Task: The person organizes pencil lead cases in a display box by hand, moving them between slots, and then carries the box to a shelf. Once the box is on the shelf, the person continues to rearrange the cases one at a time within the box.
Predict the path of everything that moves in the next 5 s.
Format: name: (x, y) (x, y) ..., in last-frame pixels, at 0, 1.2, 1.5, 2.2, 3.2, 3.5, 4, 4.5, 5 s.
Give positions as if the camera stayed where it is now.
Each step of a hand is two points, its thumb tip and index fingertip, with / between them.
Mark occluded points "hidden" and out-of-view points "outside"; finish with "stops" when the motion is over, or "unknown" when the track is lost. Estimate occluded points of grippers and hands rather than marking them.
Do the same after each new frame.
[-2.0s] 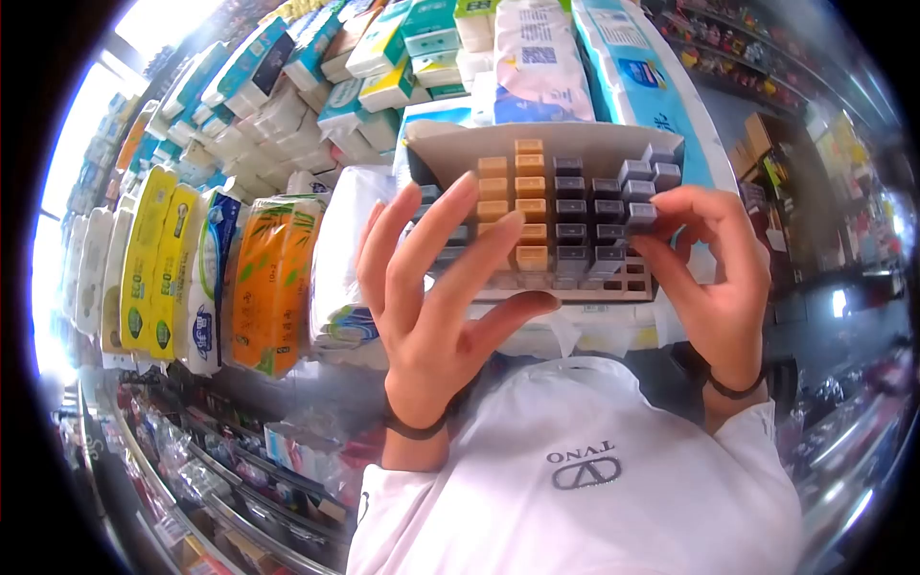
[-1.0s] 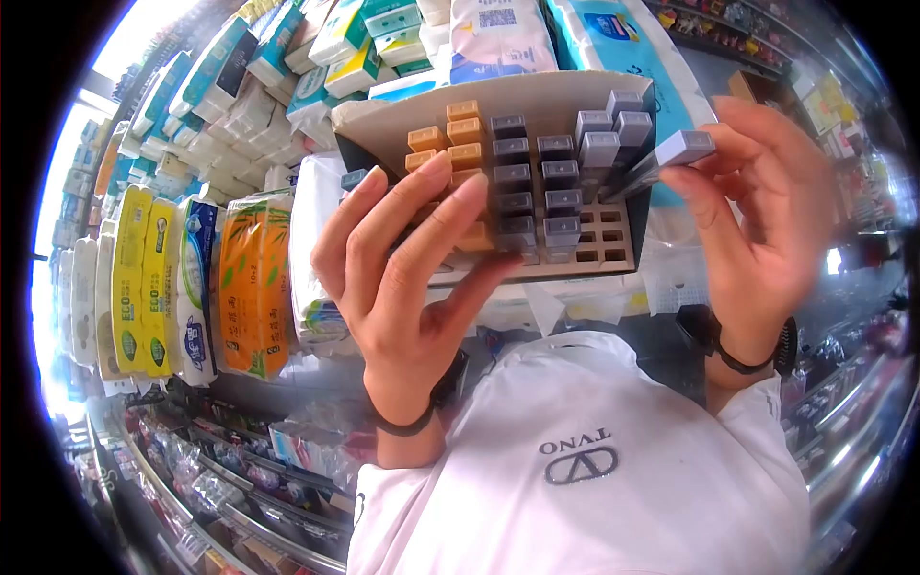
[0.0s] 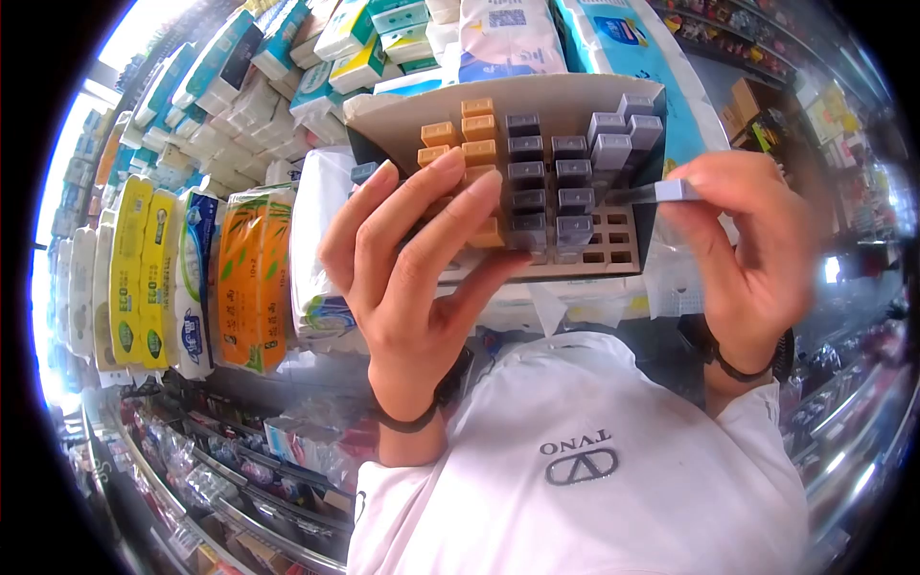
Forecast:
light gray pencil lead case: (650, 193) (638, 158) (642, 152) (650, 148) stops
dark gray pencil lead case: (574, 231) (574, 231) (574, 231) (574, 231) (711, 210) (708, 194) (649, 195) (642, 200) (648, 212)
left hand: (512, 257)/(482, 189) (511, 254)/(489, 187) (506, 253)/(484, 182) (474, 263)/(438, 207) (465, 256)/(434, 205) (467, 255)/(432, 207) (464, 258)/(437, 208) (461, 262)/(435, 206) (463, 260)/(444, 203)
right hand: (670, 207)/(697, 174) (654, 176)/(654, 141) (654, 188)/(656, 133) (581, 265)/(611, 208) (766, 222)/(798, 161) (724, 206)/(765, 169) (646, 210)/(687, 180) (638, 220)/(671, 192) (651, 224)/(673, 196)

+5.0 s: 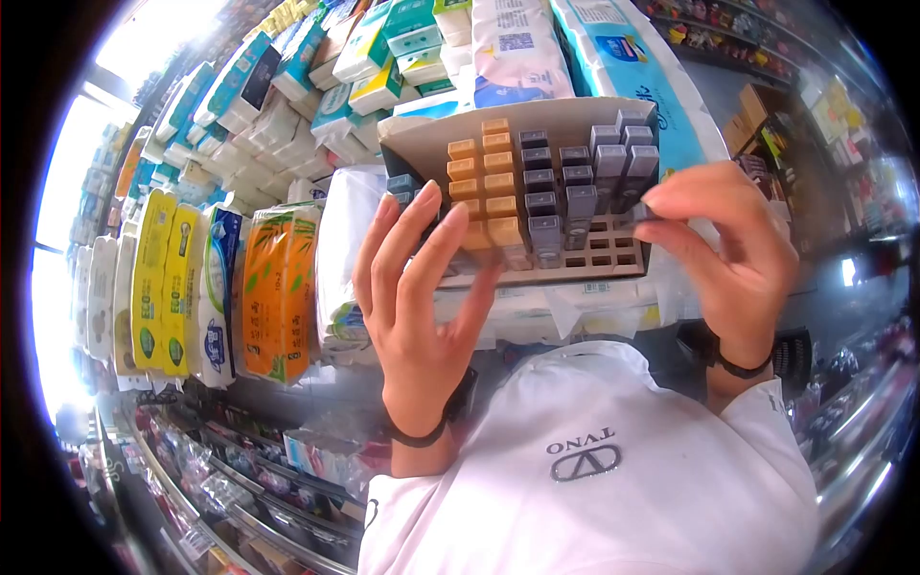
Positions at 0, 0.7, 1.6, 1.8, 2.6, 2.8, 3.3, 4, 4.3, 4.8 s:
dark gray pencil lead case: (638, 214) (641, 183) stops
dark gray pencil lead case: (581, 201) (581, 201) (581, 201) (581, 201) (584, 200) (583, 201) (582, 206) (757, 184) (757, 199) (743, 215)
left hand: (481, 266)/(462, 213) (484, 264)/(463, 210) (484, 265)/(461, 217) (487, 263)/(461, 217) (518, 271)/(455, 215) (518, 273)/(455, 217) (507, 266)/(457, 219) stops
right hand: (644, 225)/(657, 197) (654, 195)/(661, 164) (654, 206)/(656, 171) (656, 209)/(654, 170) (592, 236)/(599, 181) (588, 236)/(596, 178) (586, 237)/(618, 179) (818, 226)/(835, 161) (833, 234)/(830, 184) (799, 244)/(816, 192)

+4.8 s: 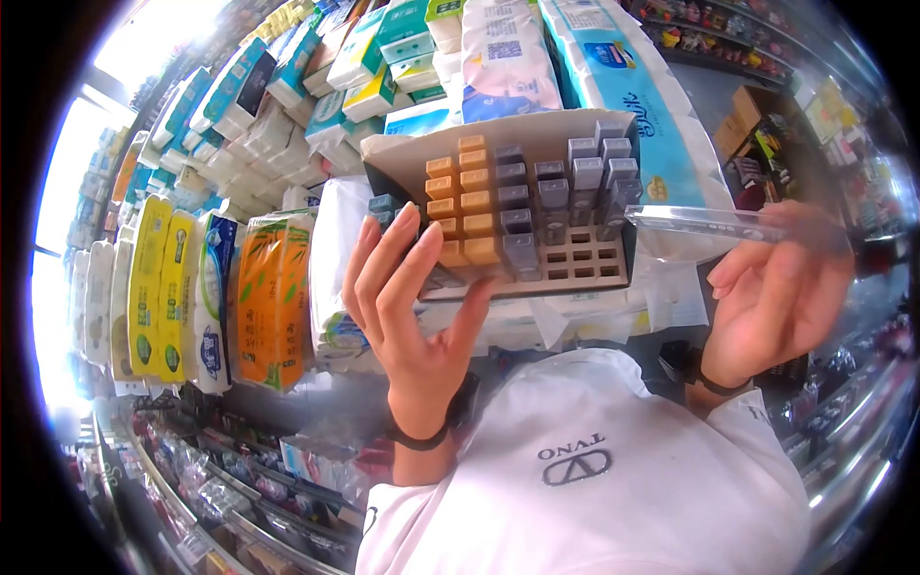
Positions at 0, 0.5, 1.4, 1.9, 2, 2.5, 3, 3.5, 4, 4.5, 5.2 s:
dark gray pencil lead case: (622, 194) (622, 194) (622, 194) (622, 194) (622, 194) (622, 194) (622, 194) (622, 194) (625, 198) (644, 186) (601, 239)
dark gray pencil lead case: (726, 224) (693, 234) (568, 239) (569, 292) (577, 260) (556, 232) (553, 233) (559, 221) stops
right hand: (784, 254)/(803, 199) (725, 263)/(758, 199) (567, 255)/(570, 212) (576, 295)/(570, 266) (578, 279)/(576, 235) (570, 253)/(556, 211) (576, 254)/(551, 214) (585, 256)/(553, 209) (615, 234)/(642, 203) (622, 213)/(656, 185) (578, 272)/(603, 226)

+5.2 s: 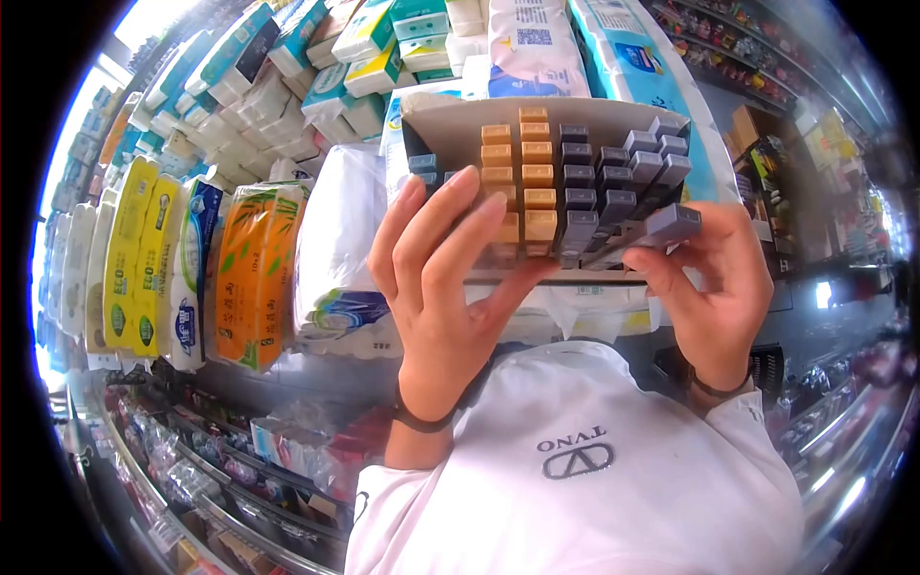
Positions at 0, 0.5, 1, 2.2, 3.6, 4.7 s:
cardboard pencil lead display box: (543, 188) (543, 188) (543, 188) (543, 188) (545, 198) (267, 528)
light gray pencil lead case: (671, 171) (671, 171) (671, 171) (671, 171) (649, 170) (253, 511)
dark gray pencil lead case: (657, 231) (641, 250) (625, 250) (622, 237) (600, 223) hidden
dark gray pencil lead case: (617, 206) (617, 206) (617, 206) (617, 206) (597, 182) hidden
light gray pencil lead case: (645, 167) (645, 167) (645, 167) (645, 167) (623, 168) (257, 518)
left hand: (544, 263)/(493, 204) (540, 263)/(495, 202) (542, 257)/(503, 198) (561, 254)/(566, 178) (504, 286)/(423, 233) outside/(282, 550)
right hand: (625, 262)/(656, 219) (617, 263)/(645, 232) (607, 275)/(638, 243) (612, 269)/(631, 245) (649, 257)/(667, 191) (297, 506)/(263, 495)

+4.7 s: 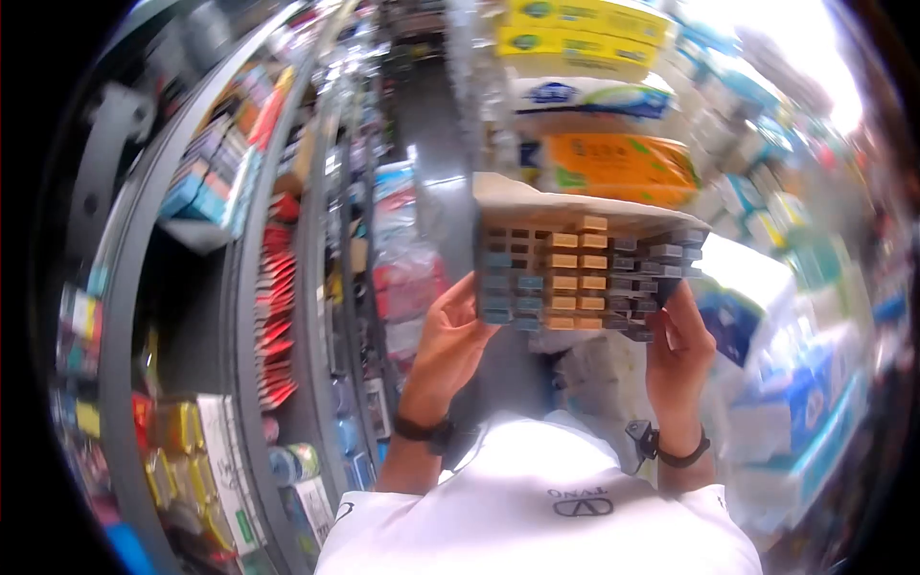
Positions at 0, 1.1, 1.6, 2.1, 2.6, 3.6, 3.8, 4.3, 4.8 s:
cardboard pencil lead display box: (585, 256) (299, 260) (263, 323) (287, 182) (170, 81) (110, 130) (128, 110) (160, 68) (138, 98)
light gray pencil lead case: (690, 272) (323, 178) (254, 225) (327, 84) outside (137, 48) (159, 21) hidden hidden
dark gray pencil lead case: hidden hidden hidden hidden (225, 52) (127, 98) (158, 65) hidden hidden
light gray pencil lead case: (670, 270) (316, 191) (251, 245) (319, 101) (212, 7) hidden hidden hidden hidden
left hand: (497, 321)/(488, 257) (330, 334)/(300, 325) (322, 397)/(271, 393) (328, 287)/(278, 268) (203, 151)/(187, 183) (128, 176)/(88, 210) (154, 155)/(110, 170) (187, 103)/(145, 107) (161, 142)/(120, 152)
right hand: (652, 309)/(670, 273) (358, 218)/(341, 194) (307, 257)/(286, 235) (347, 123)/(338, 112) (238, 35)/(219, 25) (150, 81)/(139, 80) (169, 59)/(157, 54) (211, 29)/(198, 28) (186, 55)/(172, 58)

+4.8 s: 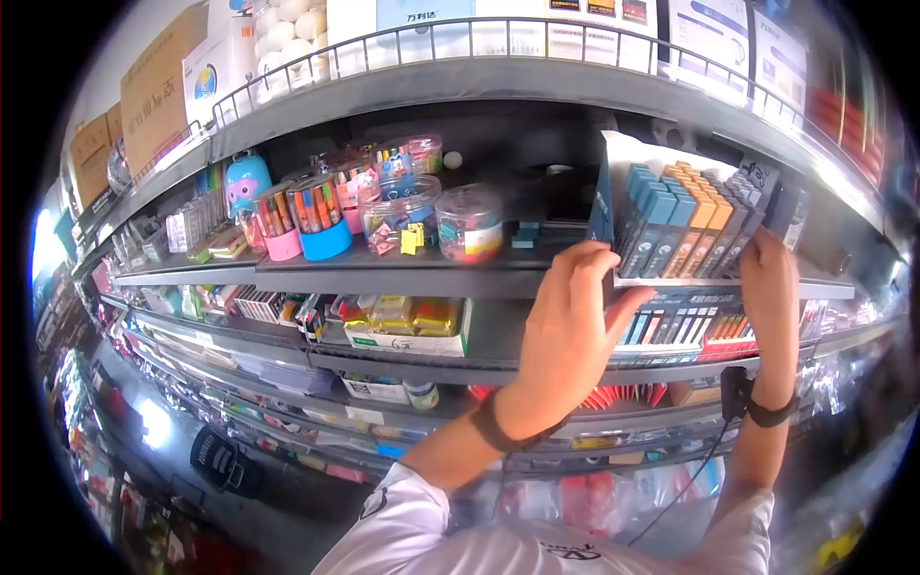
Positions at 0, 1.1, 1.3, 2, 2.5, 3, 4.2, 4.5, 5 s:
cardboard pencil lead display box: (684, 218) (708, 224) (697, 222) (714, 220) (706, 225) (700, 228) (715, 227) stops
light gray pencil lead case: hidden (782, 206) (771, 201) hidden hidden hidden hidden (813, 238) (813, 238)
dark gray pencil lead case: hidden (752, 224) (746, 221) (758, 220) (748, 222) (747, 234) (776, 251) stops
light gray pencil lead case: hidden hidden hidden hidden hidden (765, 206) (776, 207) (817, 202) (805, 239)
left hand: (640, 291)/(609, 254) (679, 291)/(694, 234) (662, 286)/(684, 248) (678, 298)/(686, 262) (665, 286)/(677, 262) (672, 297)/(682, 268) (702, 280)/(655, 197) (703, 282)/(653, 198) (708, 283)/(641, 200)
right hand: (750, 239)/(745, 218) (759, 232)/(755, 212) (756, 228)/(756, 215) (752, 216)/(752, 178) (748, 211)/(760, 182) (753, 221)/(765, 191) (772, 209)/(780, 185) (825, 198)/(835, 173) (806, 239)/(824, 214)

